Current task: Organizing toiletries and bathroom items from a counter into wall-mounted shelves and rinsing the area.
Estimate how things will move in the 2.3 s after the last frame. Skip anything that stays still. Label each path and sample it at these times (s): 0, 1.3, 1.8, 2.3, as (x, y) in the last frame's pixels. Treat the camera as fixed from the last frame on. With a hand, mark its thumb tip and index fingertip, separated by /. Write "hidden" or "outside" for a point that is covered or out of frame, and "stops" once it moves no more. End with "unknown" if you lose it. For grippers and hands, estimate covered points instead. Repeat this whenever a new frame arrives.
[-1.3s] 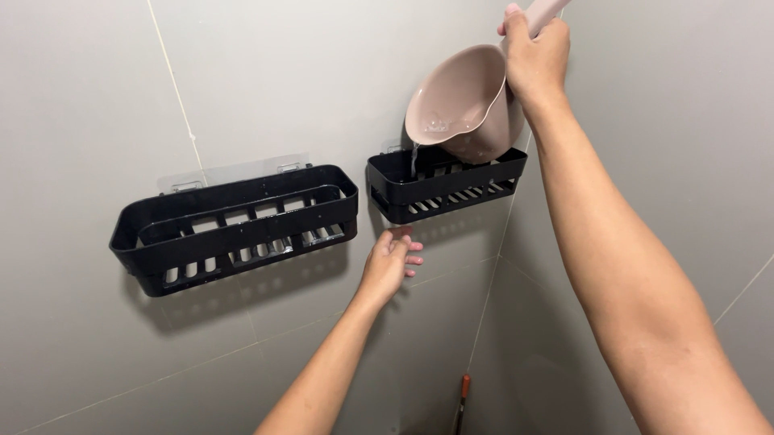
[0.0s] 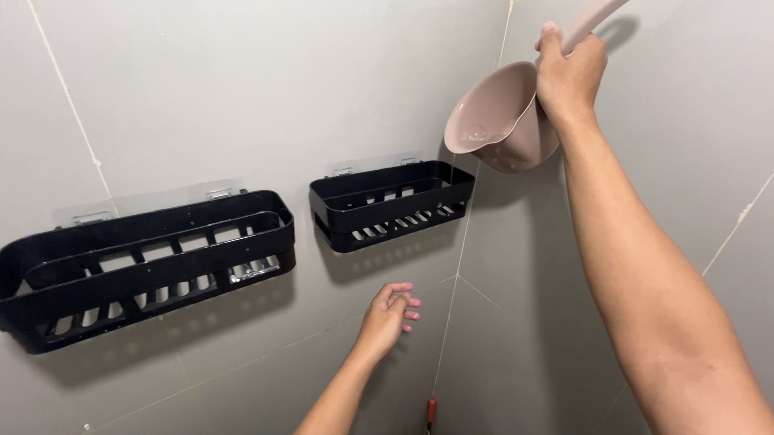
pink plastic water dipper: (508, 116) (508, 111) (469, 109) (451, 115)
left hand: (404, 295)/(410, 287) (404, 291)/(412, 283) (394, 293)/(403, 284) (370, 277)/(374, 267)
right hand: (551, 25)/(543, 51) (542, 21)/(540, 43) (489, 14)/(491, 36) (474, 20)/(474, 44)

